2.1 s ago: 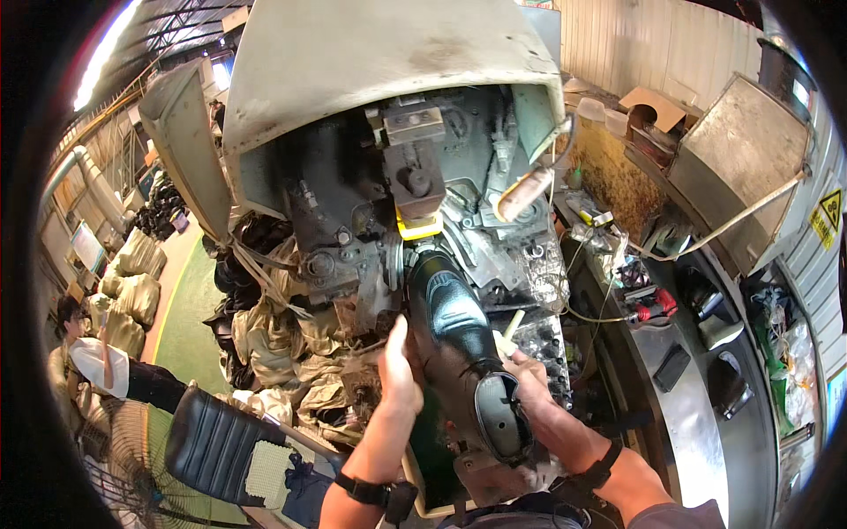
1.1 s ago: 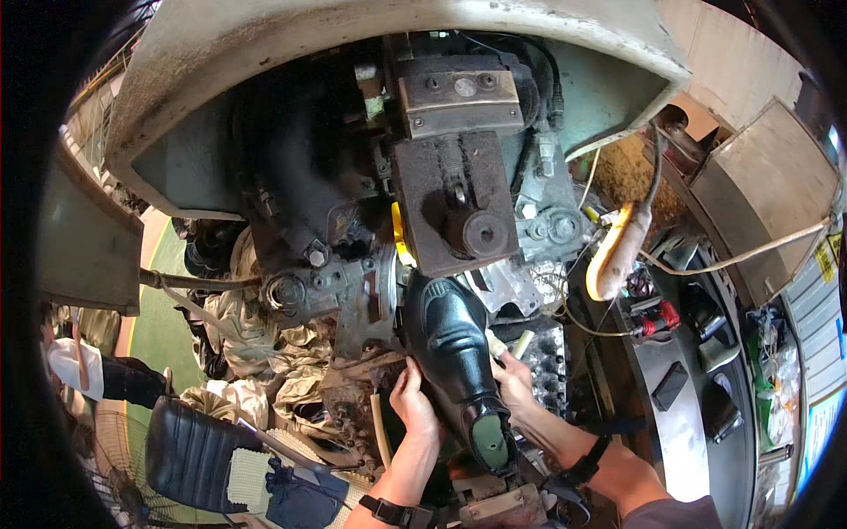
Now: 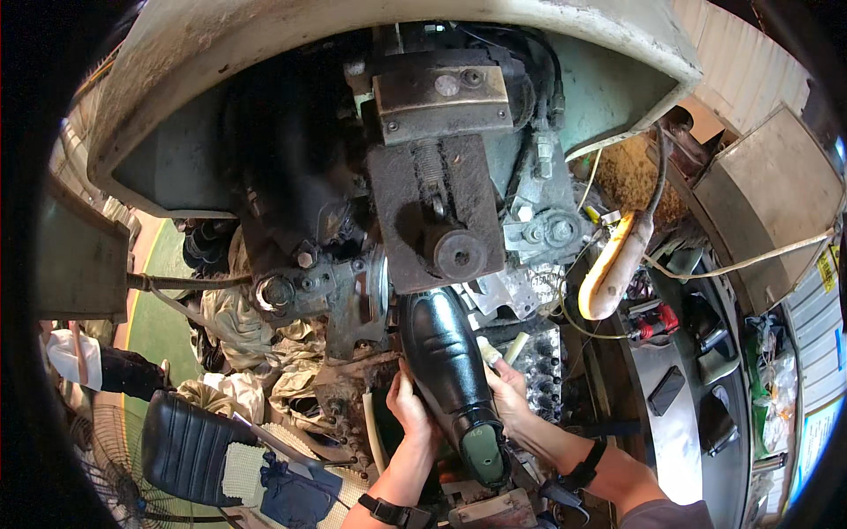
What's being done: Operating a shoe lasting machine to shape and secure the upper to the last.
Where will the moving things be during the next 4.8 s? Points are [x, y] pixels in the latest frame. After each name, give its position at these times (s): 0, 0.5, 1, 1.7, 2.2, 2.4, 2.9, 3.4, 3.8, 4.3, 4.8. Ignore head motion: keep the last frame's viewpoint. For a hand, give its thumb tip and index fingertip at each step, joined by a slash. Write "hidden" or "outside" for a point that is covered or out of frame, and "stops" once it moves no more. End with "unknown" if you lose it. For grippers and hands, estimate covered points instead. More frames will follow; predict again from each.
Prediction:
left hand: [400, 362]/[420, 357] [402, 362]/[420, 374] [401, 360]/[417, 372] [398, 360]/[416, 361] [334, 411]/[343, 411] [331, 435]/[340, 436] [340, 431]/[350, 433] [399, 382]/[409, 374] [403, 351]/[426, 349] [394, 359]/[424, 352] [399, 359]/[427, 353]
right hand: [479, 362]/[476, 345] [483, 359]/[483, 344] [482, 358]/[482, 343] [478, 355]/[475, 346] [568, 386]/[579, 374] [549, 409]/[567, 402] [550, 408]/[563, 397] [524, 359]/[517, 362] [480, 349]/[485, 338] [477, 358]/[492, 337] [481, 361]/[490, 342]

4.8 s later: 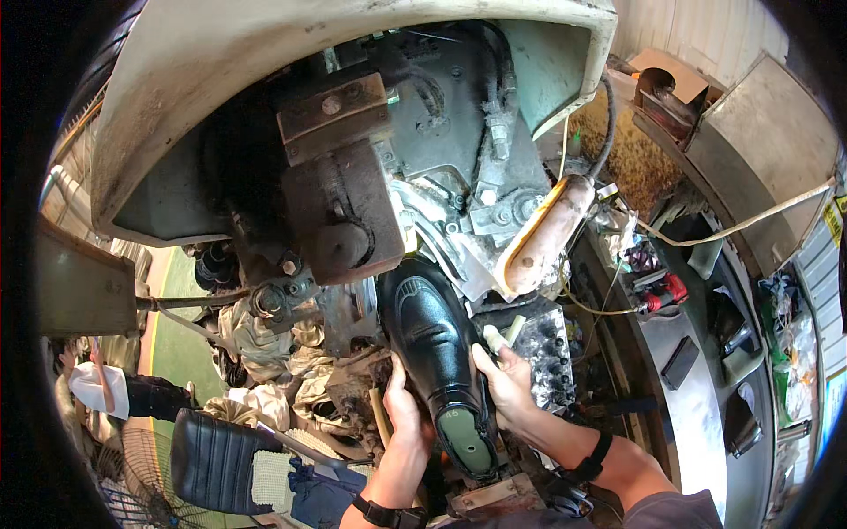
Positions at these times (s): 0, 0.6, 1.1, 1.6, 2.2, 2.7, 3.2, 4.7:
left hand: [395, 354]/[423, 346] [392, 351]/[417, 341] [391, 354]/[411, 343] [395, 356]/[413, 348] [396, 353]/[414, 359] [402, 351]/[415, 356] [401, 354]/[412, 358] [673, 480]/[687, 455]
right hand: [475, 349]/[486, 330] [469, 347]/[470, 335] [471, 341]/[471, 330] [472, 339]/[474, 335] [475, 341]/[477, 333] [477, 340]/[483, 327] [475, 339]/[480, 324] [709, 460]/[706, 458]

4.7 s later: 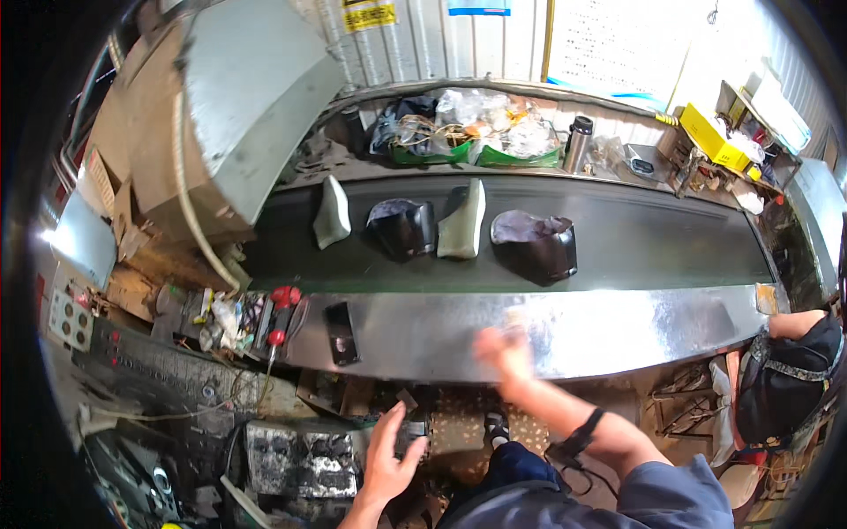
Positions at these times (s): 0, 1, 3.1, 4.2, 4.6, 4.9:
black leather shoe upper: [536, 246] [573, 354] [504, 344] [240, 528] outside [244, 521]
pale green shoe last: [463, 225] [474, 216] [538, 389] outside outside outside
left hand: [423, 441]/[403, 411] [478, 262]/[452, 229] [468, 308]/[464, 312] outside outside outside
right hand: [486, 335]/[487, 331] [615, 413]/[605, 401] [544, 424]/[557, 358] [260, 487]/[254, 477] [248, 501]/[252, 505] [264, 480]/[259, 480]

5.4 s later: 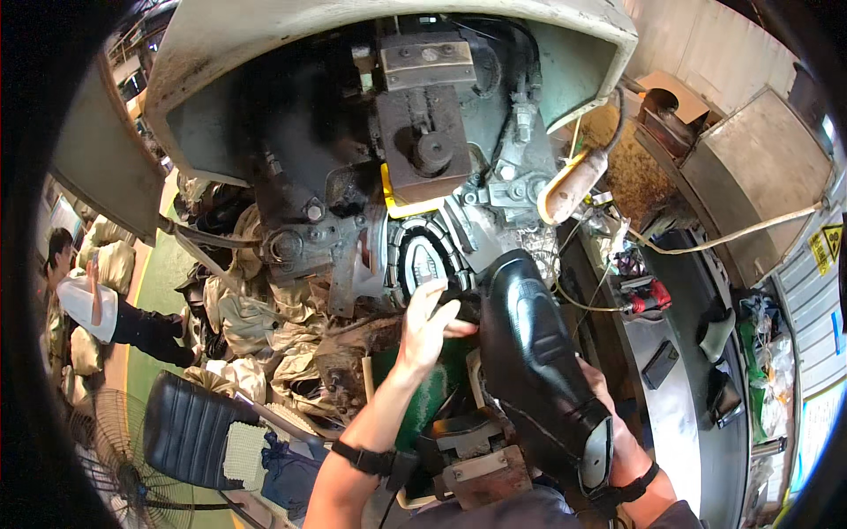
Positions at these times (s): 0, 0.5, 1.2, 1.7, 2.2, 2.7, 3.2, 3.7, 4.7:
black leather shoe on a green last: hidden hidden hidden hidden hidden hidden [323, 514] outside [771, 470]
black leather shoe upper: [540, 364] [444, 327] [442, 324] [438, 317] [439, 323] [443, 333] stops
pale green shoe last: [596, 452] [479, 413] [464, 398] [461, 395] [466, 400] [462, 405] [462, 405] [462, 405] hidden
left hand: [453, 303]/[446, 281] [404, 335]/[431, 331] [405, 327]/[429, 319] [400, 320]/[418, 319] [397, 311]/[419, 314] [461, 404]/[457, 393] [307, 490]/[273, 445] [369, 525]/[345, 447] [740, 403]/[744, 426]
right hand: [568, 363]/[554, 352] [490, 323]/[481, 314] [477, 320]/[469, 310] [472, 308]/[468, 300] [475, 311]/[468, 310] [540, 324]/[533, 316] [503, 459]/[505, 407] outside outside

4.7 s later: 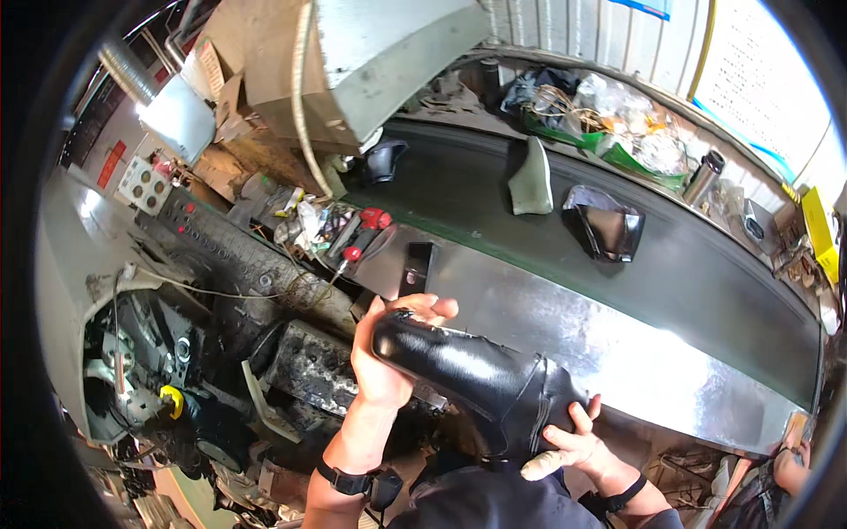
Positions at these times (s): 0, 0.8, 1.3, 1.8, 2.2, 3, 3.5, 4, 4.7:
black leather shoe on a green last: [476, 384] [721, 269] [742, 393] [803, 397] [803, 397] hidden hidden hidden hidden
black leather shoe upper: [218, 430] hidden hidden hidden hidden [430, 379] [722, 305] hidden hidden
pale green shoe last: hidden hidden hidden hidden hidden [428, 386] [693, 330] hidden hidden
left hand: [365, 300]/[425, 308] [526, 273]/[548, 289] [344, 332]/[337, 315] [235, 439]/[196, 455] [271, 458]/[238, 458] [374, 376]/[399, 372] [464, 367]/[467, 363] [424, 462]/[418, 459] [302, 493]/[288, 493]
right hand: [516, 473]/[527, 468] [595, 424]/[650, 383] [735, 437]/[726, 450] [515, 362]/[518, 351] [525, 351]/[528, 346] [486, 359]/[509, 287] [737, 326]/[751, 311] [679, 303]/[690, 288] [481, 339]/[474, 306]

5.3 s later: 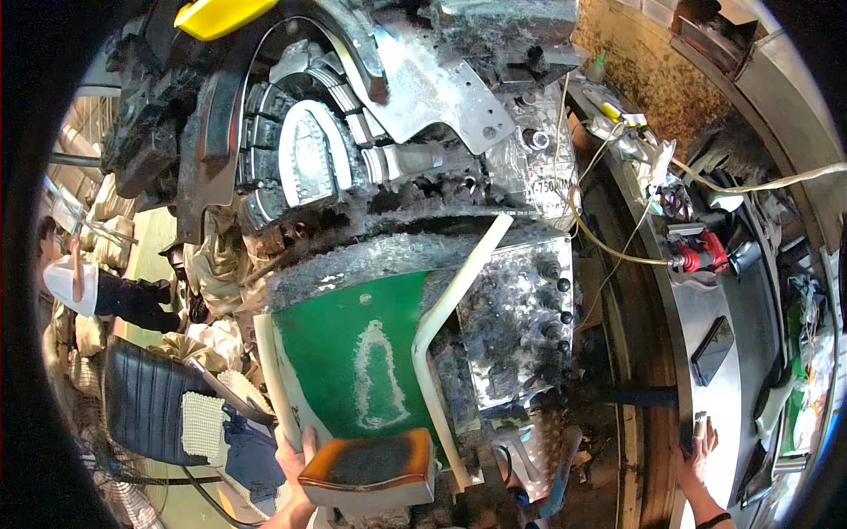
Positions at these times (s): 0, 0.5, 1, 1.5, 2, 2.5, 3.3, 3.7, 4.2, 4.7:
left hand: [307, 429]/[296, 427] [304, 430]/[295, 427] [301, 431]/[292, 426] [303, 431]/[297, 431] [301, 430]/[294, 425] [300, 431]/[292, 427] [299, 431]/[291, 427] [304, 438]/[293, 433] [355, 462]/[347, 448] [475, 506]/[475, 487]
right hand: [681, 450]/[701, 420] [678, 449]/[701, 422] [677, 449]/[701, 421] [681, 454]/[701, 421] [680, 453]/[699, 421] [676, 449]/[700, 421] [677, 448]/[700, 429] [679, 451]/[698, 421] [666, 442]/[680, 417] [722, 499]/[734, 496]

